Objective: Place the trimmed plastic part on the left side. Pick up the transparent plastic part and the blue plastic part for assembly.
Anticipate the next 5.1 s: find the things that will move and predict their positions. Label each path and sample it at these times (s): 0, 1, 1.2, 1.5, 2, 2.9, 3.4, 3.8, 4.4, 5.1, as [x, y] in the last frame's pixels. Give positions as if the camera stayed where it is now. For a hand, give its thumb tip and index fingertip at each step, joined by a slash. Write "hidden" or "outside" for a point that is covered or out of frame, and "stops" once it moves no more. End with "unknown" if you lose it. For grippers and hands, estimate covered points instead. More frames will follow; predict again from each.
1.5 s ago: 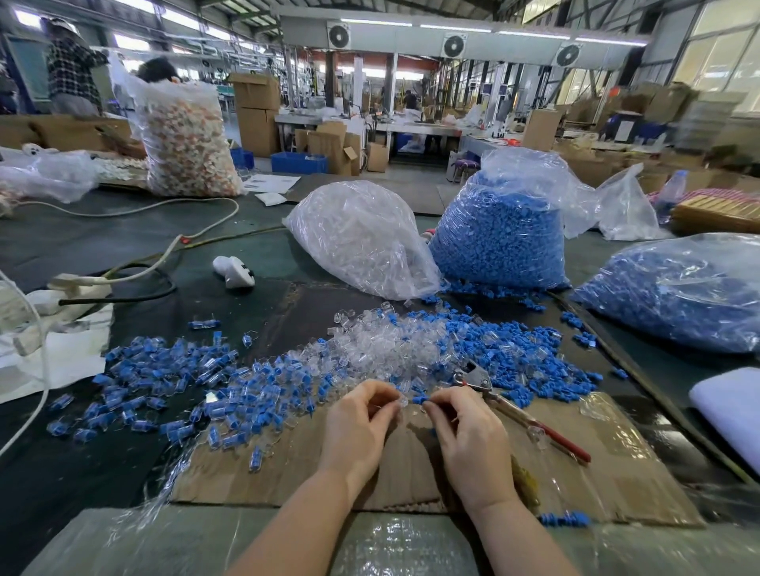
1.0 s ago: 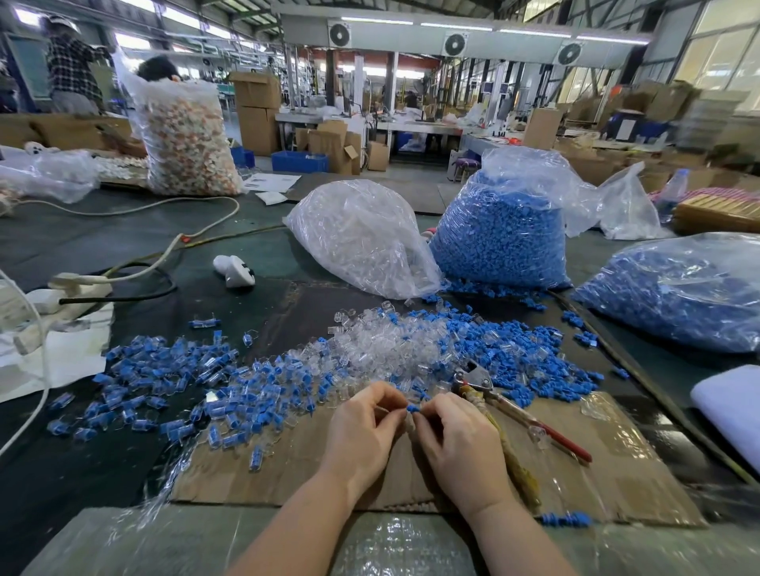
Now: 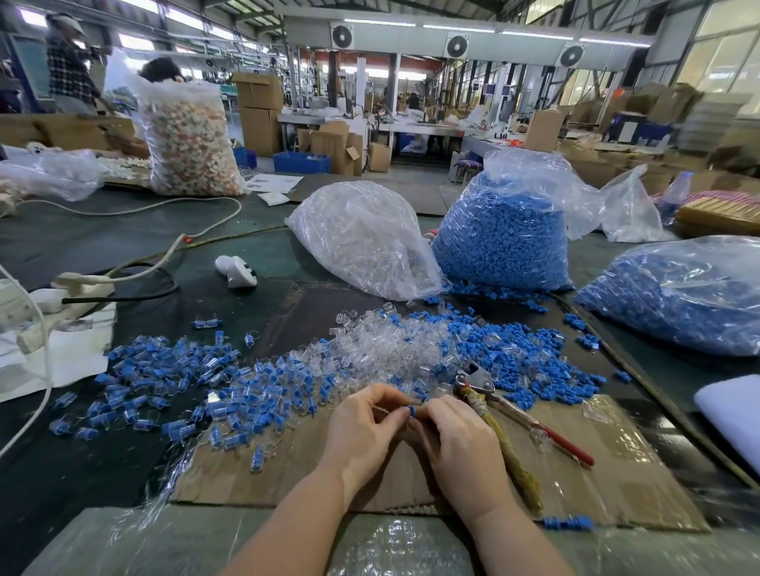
pliers with red and yellow handles: [508, 423] [477, 386] [443, 401] [441, 413] [442, 414] [480, 402] [490, 403] [514, 420] stops
transparent plastic part: [407, 411] [398, 392] [397, 383] [390, 371] [389, 371] hidden hidden hidden hidden hidden
blue plastic part: [413, 410] [402, 392] [401, 383] [394, 371] [393, 371] hidden hidden hidden hidden hidden
left hand: [408, 410]/[416, 405] [395, 398]/[400, 393] [394, 388]/[397, 384] [386, 379]/[391, 373] [383, 375]/[386, 369] [312, 362]/[321, 353] [358, 376]/[364, 365] [405, 401]/[401, 385] [405, 399]/[406, 388] [404, 410]/[411, 389]
right hand: [408, 418]/[420, 426] [467, 390]/[482, 391] [432, 387]/[441, 422] [422, 424]/[431, 433] [433, 427]/[437, 430] [469, 407]/[480, 385] [471, 411]/[496, 372] [433, 416]/[428, 402] [433, 425]/[423, 418] [429, 427]/[424, 418]

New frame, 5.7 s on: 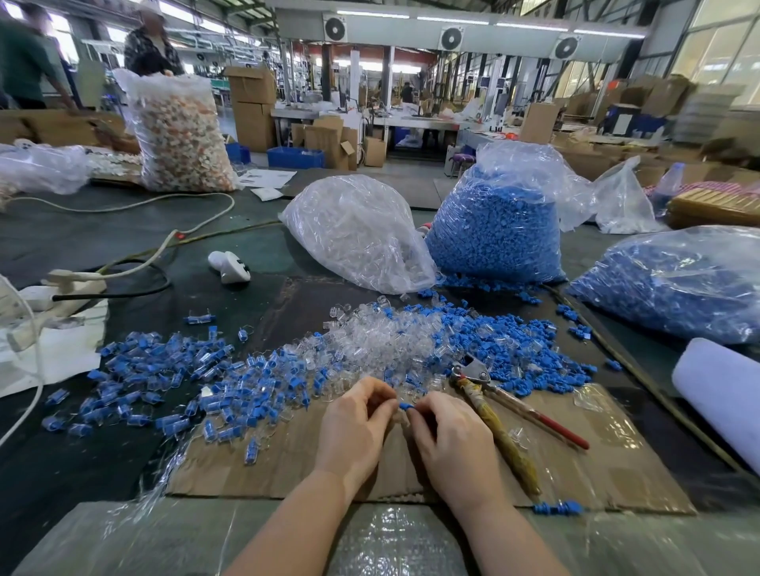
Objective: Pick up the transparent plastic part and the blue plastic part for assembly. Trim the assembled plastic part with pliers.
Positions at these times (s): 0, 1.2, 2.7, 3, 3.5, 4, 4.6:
pliers with red and yellow handles: [505, 412] [505, 412] [439, 397] [436, 413] [436, 412] [443, 412] [436, 416]
transparent plastic part: [397, 404] [402, 404] [391, 376] [384, 371] [381, 370] [388, 370] [377, 371]
blue plastic part: [405, 406] [407, 406] [394, 376] [387, 371] [385, 370] [391, 370] [381, 371]
left hand: [397, 401]/[403, 401] [403, 408]/[408, 402] [390, 377]/[388, 371] [382, 371]/[380, 367] [377, 371]/[376, 368] [385, 374]/[383, 370] [371, 368]/[374, 364]
right hand: [408, 410]/[415, 420] [398, 419]/[401, 406] [435, 388]/[451, 425] [433, 438]/[427, 433] [445, 450]/[430, 439] [445, 430]/[437, 438] [437, 454]/[418, 445]

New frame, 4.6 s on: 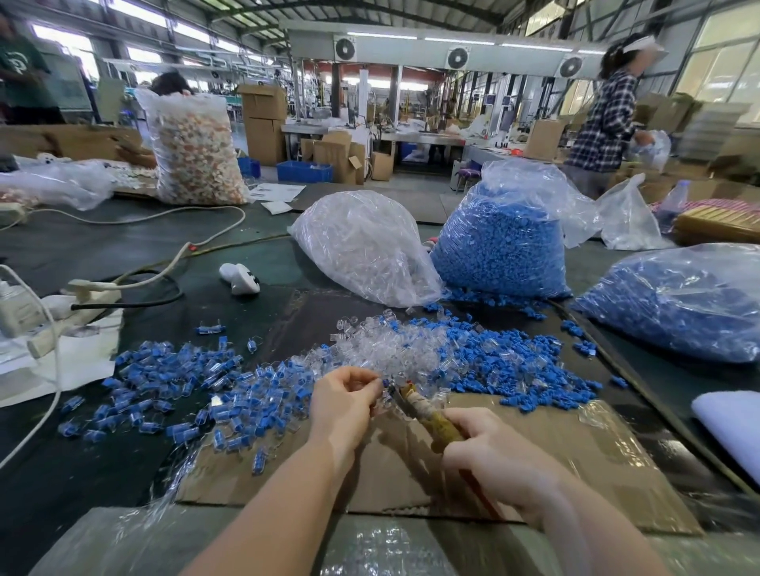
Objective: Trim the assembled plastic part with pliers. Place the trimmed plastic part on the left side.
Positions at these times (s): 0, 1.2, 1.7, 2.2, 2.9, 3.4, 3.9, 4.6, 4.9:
pliers with red and yellow handles: [442, 429] [491, 401] [509, 417] stops
left hand: [378, 381]/[381, 376] [380, 391]/[389, 375] [414, 411]/[418, 375] [413, 408]/[411, 375] [410, 408]/[410, 375] [412, 409]/[414, 382] [411, 412]/[411, 392] [416, 419]/[415, 404] [405, 415]/[411, 407]
right hand: [442, 467]/[424, 458] [477, 408]/[502, 373] [548, 401]/[545, 375] [539, 398]/[529, 383] [448, 410]/[429, 397] [450, 425]/[433, 406] [447, 438]/[438, 417] [440, 444]/[434, 420] [444, 428]/[428, 423]

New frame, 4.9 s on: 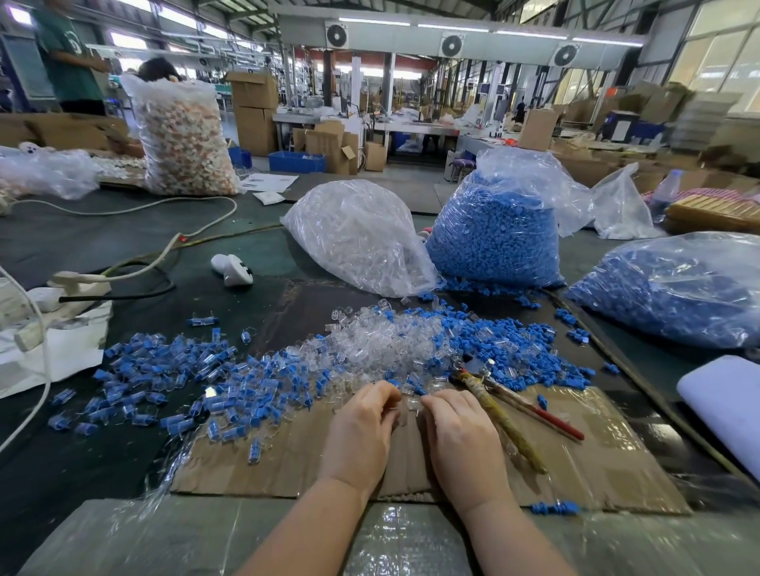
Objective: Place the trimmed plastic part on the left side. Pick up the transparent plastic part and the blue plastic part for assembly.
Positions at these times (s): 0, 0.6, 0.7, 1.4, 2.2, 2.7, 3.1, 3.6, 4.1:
blue plastic part: hidden hidden hidden hidden [429, 407] [412, 406] [409, 409] stops
right hand: [439, 415]/[423, 411] [438, 433]/[429, 411] [438, 433]/[429, 411] [442, 411]/[426, 399] [442, 420]/[432, 402] [421, 414]/[425, 418] [410, 407]/[418, 419] [400, 421]/[395, 398] [417, 410]/[420, 382]

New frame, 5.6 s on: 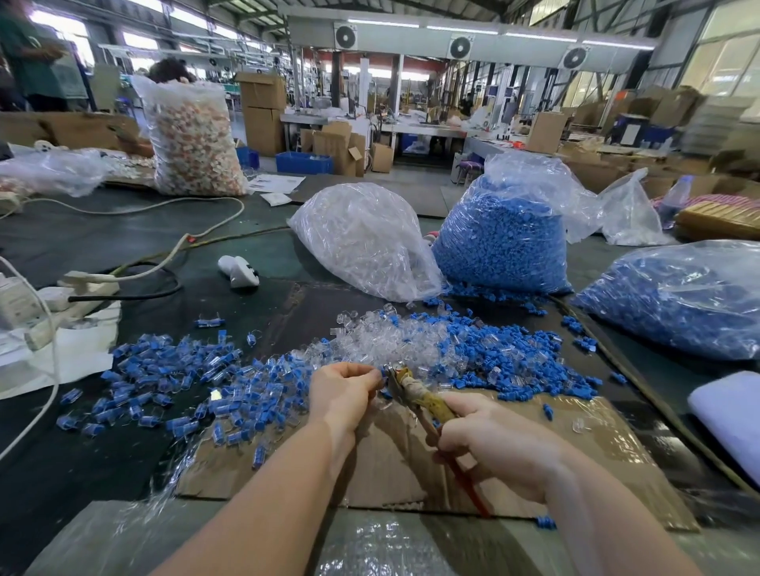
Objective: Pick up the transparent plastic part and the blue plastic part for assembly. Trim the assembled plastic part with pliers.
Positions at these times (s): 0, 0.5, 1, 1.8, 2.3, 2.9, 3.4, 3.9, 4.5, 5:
pliers with red and yellow handles: [435, 416] [436, 420] [489, 398] [518, 416] stops
blue plastic part: hidden hidden hidden hidden [426, 405] [423, 406] [418, 412] [409, 415] stops
left hand: [378, 372]/[380, 371] [380, 375]/[382, 373] [306, 340]/[312, 331] [401, 401]/[400, 383] [399, 403]/[404, 394] [404, 410]/[409, 388] [401, 408]/[412, 401] stops
right hand: [443, 446]/[417, 432] [443, 440]/[428, 449] [477, 407]/[490, 375] [429, 413]/[435, 413] [431, 410]/[422, 397] [425, 413]/[426, 416] [422, 415]/[420, 417] [412, 422]/[422, 434] [411, 423]/[418, 432] [408, 429]/[404, 408]

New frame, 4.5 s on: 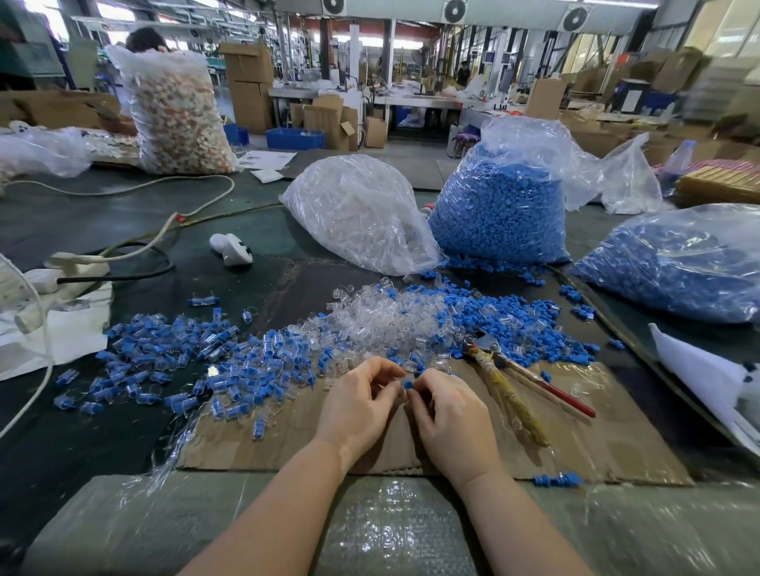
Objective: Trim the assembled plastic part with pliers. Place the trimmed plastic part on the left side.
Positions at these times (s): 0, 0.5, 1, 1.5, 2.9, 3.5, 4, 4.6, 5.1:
pliers with red and yellow handles: [514, 382] [514, 382] [514, 382] [498, 375] [430, 390] [446, 389] [496, 383] [518, 391] [518, 391]
transparent plastic part: [401, 382] [400, 383] [402, 383] [398, 379] [376, 353] [367, 348] hidden hidden hidden
blue plastic part: [408, 384] [404, 386] [404, 386] [402, 383] [380, 353] [371, 349] hidden hidden hidden
left hand: [401, 380]/[411, 375] [397, 378]/[407, 376] [400, 383]/[402, 378] [397, 381]/[398, 373] [375, 352]/[378, 348] [363, 343]/[366, 339] [306, 340]/[306, 315] [428, 386]/[428, 365] [399, 385]/[398, 360]
right hand: [409, 392]/[416, 400] [405, 398]/[401, 377] [421, 386]/[424, 368] [489, 382]/[522, 371] [445, 430]/[421, 415] [436, 427]/[420, 388] [473, 386]/[508, 351] [453, 371]/[437, 365] [436, 380]/[421, 362]

